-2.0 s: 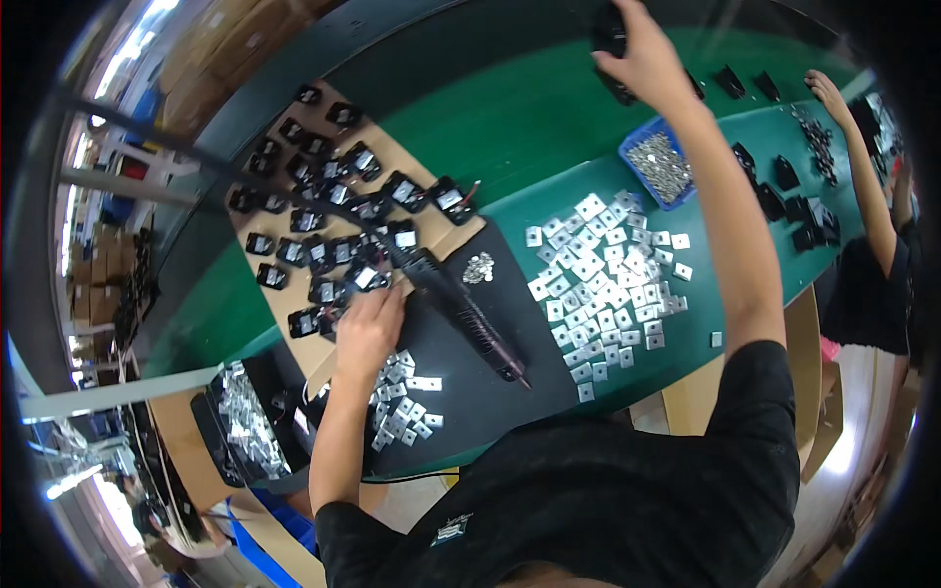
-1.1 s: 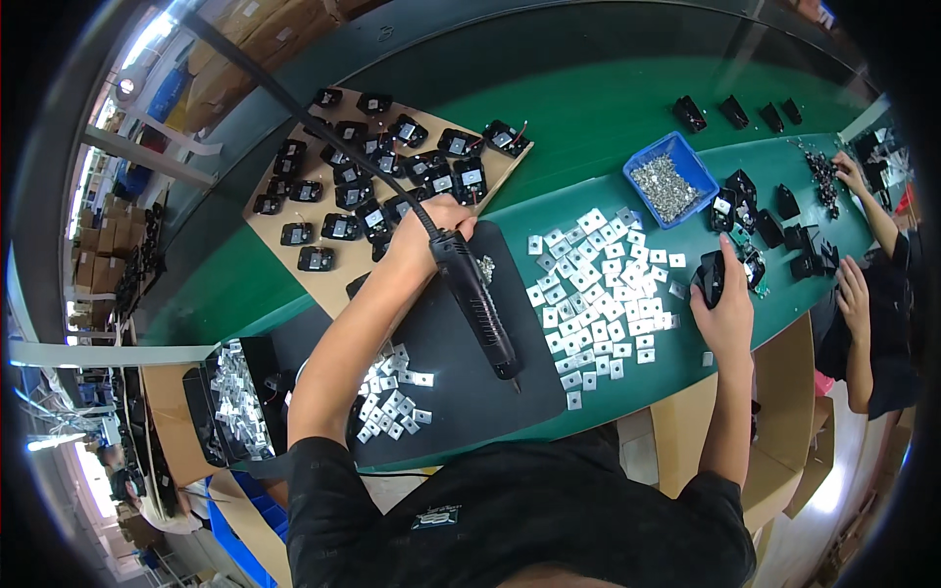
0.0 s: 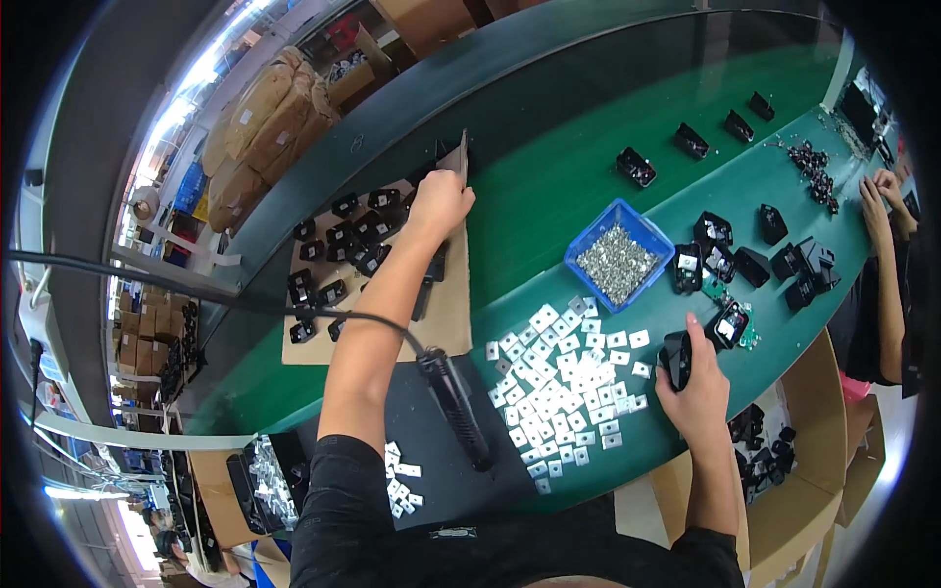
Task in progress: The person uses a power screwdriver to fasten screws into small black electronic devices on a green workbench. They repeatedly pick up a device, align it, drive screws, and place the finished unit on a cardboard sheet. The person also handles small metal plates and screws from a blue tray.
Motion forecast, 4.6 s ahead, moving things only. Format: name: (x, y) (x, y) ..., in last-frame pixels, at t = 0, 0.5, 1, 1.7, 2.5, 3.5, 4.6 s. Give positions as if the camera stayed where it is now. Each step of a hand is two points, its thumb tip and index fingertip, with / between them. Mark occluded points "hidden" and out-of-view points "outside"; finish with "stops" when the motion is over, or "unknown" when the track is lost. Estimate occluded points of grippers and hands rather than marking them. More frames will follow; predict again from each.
cardboard sheet loaded with black devices: (379, 270) (412, 255) (395, 264) stops
bare cardboard sheet: (271, 562) (271, 562) (271, 562) (271, 562) (271, 562) (290, 584) outside
small black electronic device: (675, 360) (679, 378) (681, 399) (696, 336) hidden (669, 301) hidden
small black electronic device: hidden hidden (436, 136) (408, 202) hidden (285, 278) (285, 278)
left hand: (466, 190)/(457, 192) (487, 172)/(476, 173) (434, 148)/(429, 139) (409, 229)/(405, 214) (297, 570)/(299, 563) outside outside
right hand: (667, 372)/(694, 314) (665, 384)/(694, 330) (660, 402)/(694, 344) (675, 355)/(698, 300) (653, 320)/(652, 273) (633, 309)/(631, 282) (481, 175)/(488, 168)

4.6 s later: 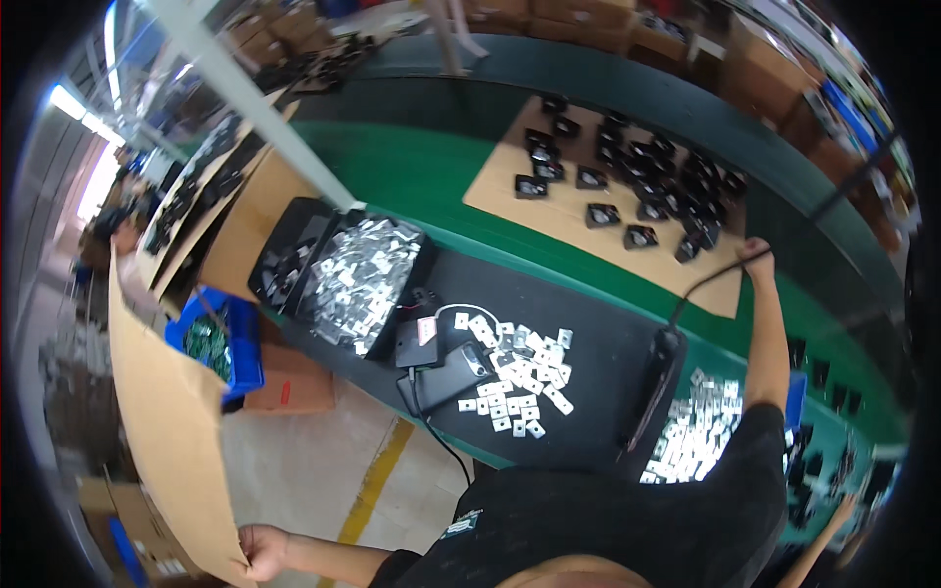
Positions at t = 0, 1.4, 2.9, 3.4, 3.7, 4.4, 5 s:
black power screwdriver: (654, 390) (670, 372) (773, 500) (785, 535) (785, 530) (775, 492) (731, 399)
bare cardboard sheet: (169, 426) (530, 302) (447, 289) stops
small black electronic device: hidden (745, 441) (745, 441) (745, 441) (743, 445) (609, 400) (599, 403)
small square metal plate: hidden hidden hidden (680, 428) (661, 423) (611, 408) (596, 406)
left hand: (231, 568)/(211, 564) (348, 407)/(363, 358) (539, 384)/(554, 370) (674, 430)/(682, 420) (744, 440)/(745, 439) (604, 411)/(609, 403) (585, 412)/(589, 400)
right hand: (729, 243)/(735, 244) (650, 367)/(662, 337) (769, 510)/(811, 466) (783, 532)/(814, 506) (777, 526)/(809, 499) (777, 503)/(800, 466) (731, 392)/(751, 361)

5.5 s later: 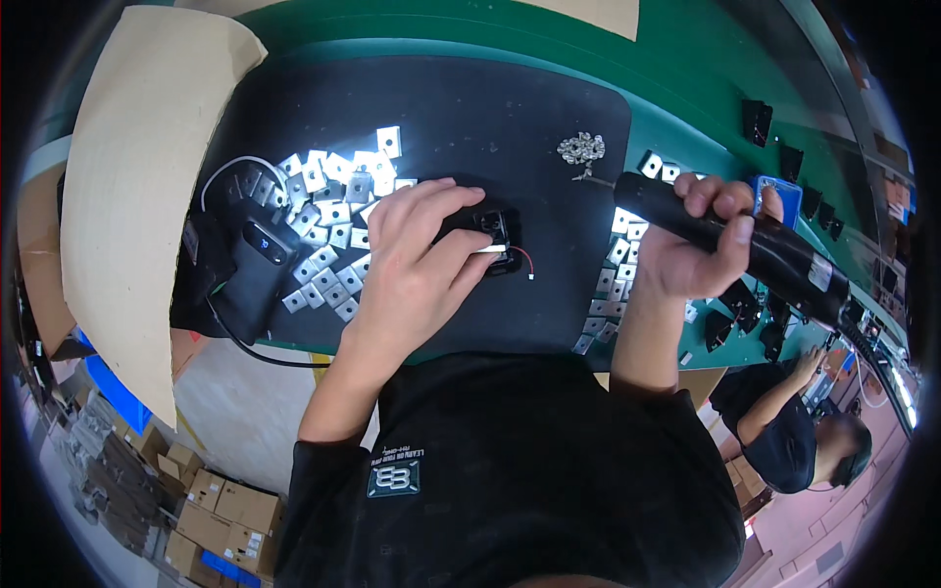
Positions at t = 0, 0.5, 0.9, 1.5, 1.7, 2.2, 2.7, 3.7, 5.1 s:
black power screwdriver: (735, 240) (755, 275) (753, 293) (734, 304) (724, 305) (696, 287) (685, 275) (728, 276) (774, 394)
small black electronic device: (497, 241) (491, 237) hidden hidden hidden (501, 249) (504, 244) (511, 239) (467, 150)
small square metal plate: (493, 248) (495, 229) hidden hidden hidden (509, 231) (509, 229) (509, 224) (466, 141)
small silver screw: (576, 178) (593, 204) (578, 235) (556, 264) (548, 267) (514, 243) hidden hidden hidden
left hand: (479, 257)/(477, 245) (480, 235)/(483, 200) (541, 259)/(551, 206) (550, 271)/(542, 254) (543, 274)/(535, 256) (501, 277)/(513, 194) (506, 271)/(525, 197) (507, 265)/(526, 188) (631, 284)/(652, 281)
right hand: (745, 229)/(775, 188) (799, 306)/(824, 239) (803, 338)/(828, 253) (777, 356)/(804, 267) (758, 364)/(794, 259) (710, 326)/(755, 248) (678, 296)/(725, 229) (629, 272)/(695, 185) (791, 440)/(818, 414)

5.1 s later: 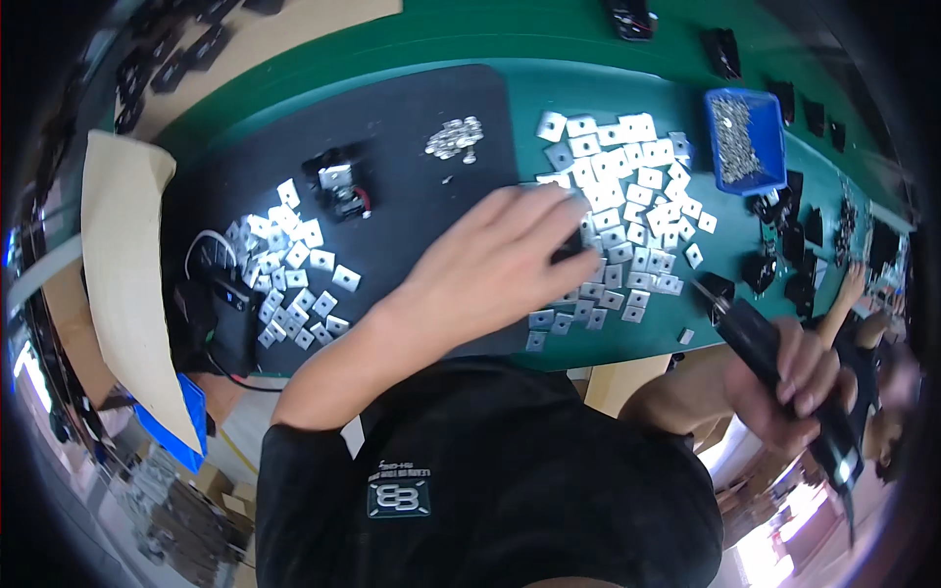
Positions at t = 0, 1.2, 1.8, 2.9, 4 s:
black power screwdriver: (779, 375) (611, 186) (658, 288) (622, 341) (547, 328)
small black electronic device: (566, 243) (414, 301) (423, 305) hidden (415, 298)
small square metal plate: (346, 278) (346, 278) (369, 305) hidden hidden
small silver screw: hidden (436, 189) (469, 251) (432, 313) (393, 307)
left hand: (554, 267)/(576, 259) (411, 313)/(377, 270) (375, 312)/(360, 304) (457, 321)/(439, 283) (448, 334)/(420, 255)
right hand: (806, 439)/(845, 397) (651, 187)/(666, 98) (731, 350)/(756, 242) (693, 442)/(739, 310) (579, 399)/(616, 276)

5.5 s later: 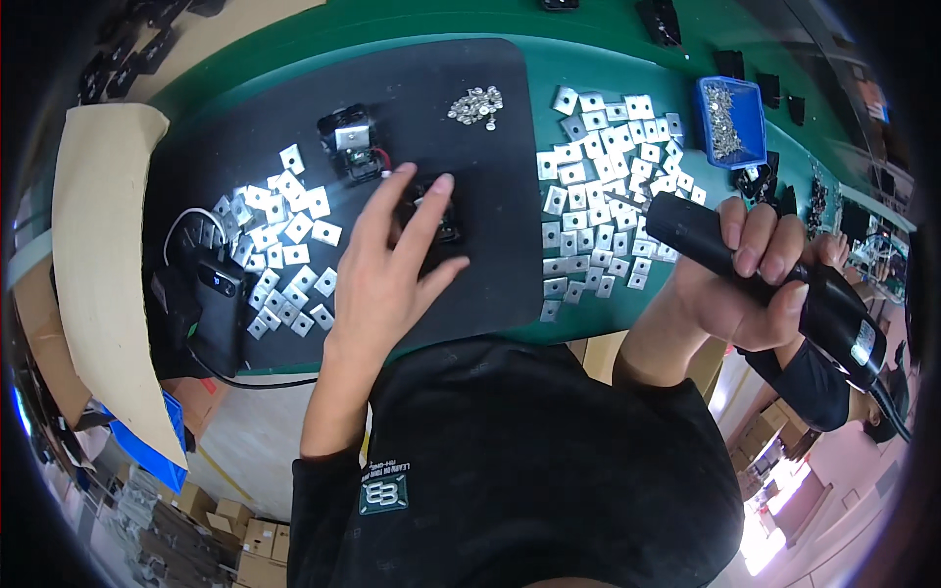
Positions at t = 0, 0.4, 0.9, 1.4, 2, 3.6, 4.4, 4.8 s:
black power screwdriver: (767, 276) (761, 267) (726, 187) (666, 117) (721, 146) (742, 242) (684, 195) (678, 190)
small black electronic device: (557, 4) (557, 4) (557, 4) (557, 4) (557, 4) (557, 4) (496, 203) (494, 202)
small square metal plate: hidden hidden hidden outside outside (486, 175) (496, 180) hidden
small silver screw: hidden hidden (487, 125) (488, 124) (514, 151) (533, 224) hidden hidden
left hand: (451, 266)/(441, 185) (557, 144)/(576, 135) (488, 26)/(464, 14) (458, 5)/outside outside (534, 238)/(527, 200) (488, 236)/(498, 146) (493, 233)/(498, 149)
right hand: (794, 305)/(835, 245) (767, 272)/(804, 222) (725, 179)/(754, 132) (633, 102)/(670, 62) (731, 163)/(727, 105) (806, 313)/(839, 220) (670, 205)/(712, 132) (630, 198)/(684, 150)

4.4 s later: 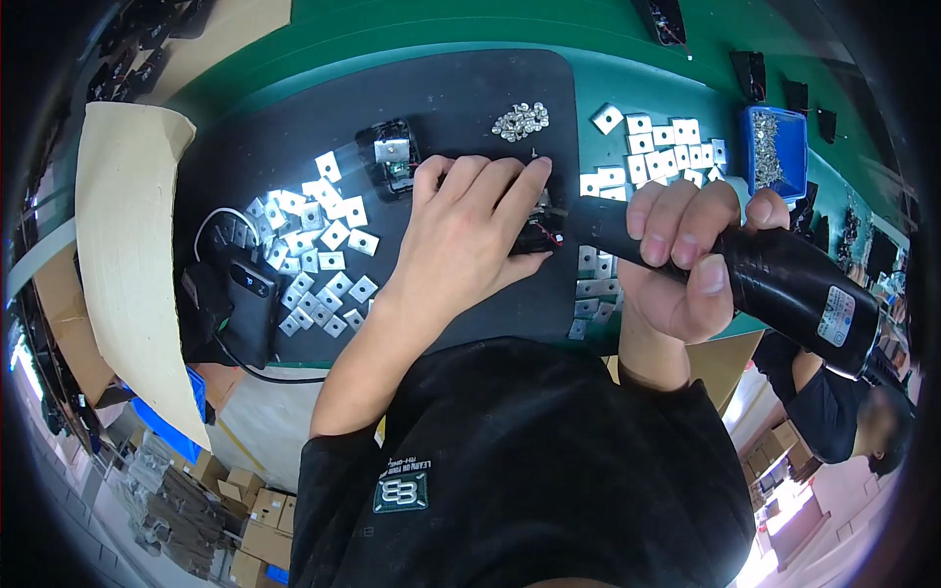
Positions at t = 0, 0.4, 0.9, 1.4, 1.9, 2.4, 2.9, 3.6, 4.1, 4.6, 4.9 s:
black power screwdriver: (728, 265) (723, 261) (704, 305) (759, 269) (784, 239) (729, 209) (764, 236) (782, 259) (779, 259) (789, 292) (785, 322)
small black electronic device: (538, 223) (537, 223) (541, 217) (494, 227) (494, 227) (494, 227) (494, 227) (494, 227) (494, 227) hidden hidden
small black electronic device: (662, 19) (662, 19) (662, 19) (662, 19) (662, 19) (662, 19) (662, 19) (662, 19) (601, 21) (573, 108) (550, 175)
small square metal plate: (541, 203) hidden hidden hidden hidden (501, 208) (501, 208) (501, 208) (501, 208) hidden hidden
small square metal plate: (607, 119) (607, 119) (607, 119) (607, 119) (592, 78) (575, 39) (557, 4) outside (607, 13) (576, 106) (550, 175)
small silver screw: hidden hidden hidden hidden hidden (567, 145) (608, 160) (654, 175) (643, 187) (621, 223) (595, 258)
left hand: (528, 253)/(545, 167) (533, 251)/(545, 170) (536, 248)/(546, 169) (512, 247)/(522, 176) (594, 138)/(585, 109) (565, 41)/(562, 25) (552, 9)/outside outside (598, 5)/outside (552, 232)/(576, 176) (572, 267)/(578, 240)
right hand: (712, 277)/(765, 198) (676, 263)/(735, 217) (646, 334)/(717, 269) (769, 269)/(813, 211) (785, 217)/(826, 190) (688, 189)/(739, 135) (754, 244)/(790, 185) (756, 277)/(800, 226) (784, 296)/(816, 231) (818, 351)/(852, 280) (809, 383)/(851, 305)

